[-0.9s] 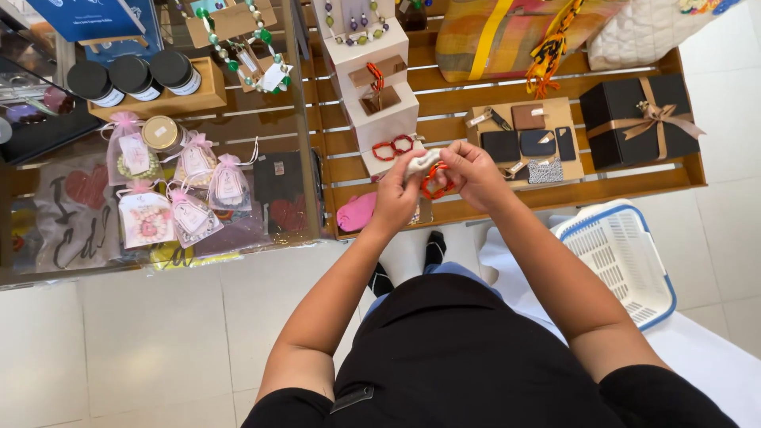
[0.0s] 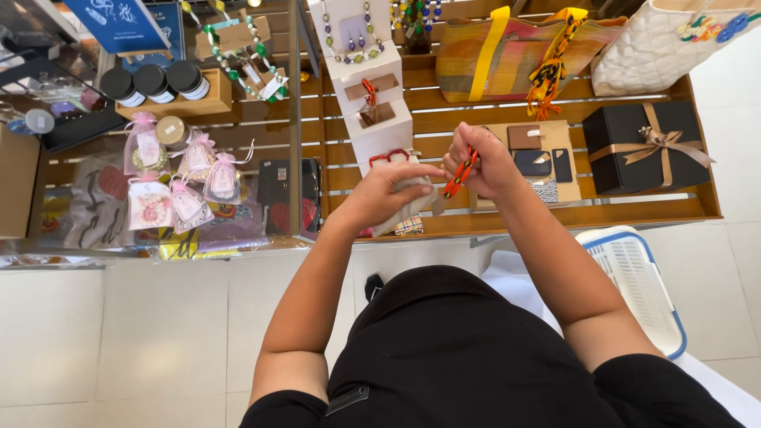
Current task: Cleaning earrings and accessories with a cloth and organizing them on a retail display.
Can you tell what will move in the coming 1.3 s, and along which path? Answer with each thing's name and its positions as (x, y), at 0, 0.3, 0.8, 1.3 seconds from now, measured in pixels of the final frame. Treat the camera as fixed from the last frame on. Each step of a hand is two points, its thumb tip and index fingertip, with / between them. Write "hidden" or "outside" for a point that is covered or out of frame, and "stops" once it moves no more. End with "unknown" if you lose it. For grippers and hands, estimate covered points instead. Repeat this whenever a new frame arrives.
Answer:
orange-red beaded earrings: (460, 174) (474, 170) (467, 188) (440, 147)
white cleaning cloth: (410, 203) (417, 211) (426, 214) (422, 164)
left hand: (427, 192)/(444, 175) (436, 198)/(443, 183) (448, 191)/(449, 185) (432, 159)/(428, 148)
right hand: (467, 124)/(466, 157) (485, 113)/(488, 148) (456, 168)/(474, 179) (435, 171)/(438, 156)

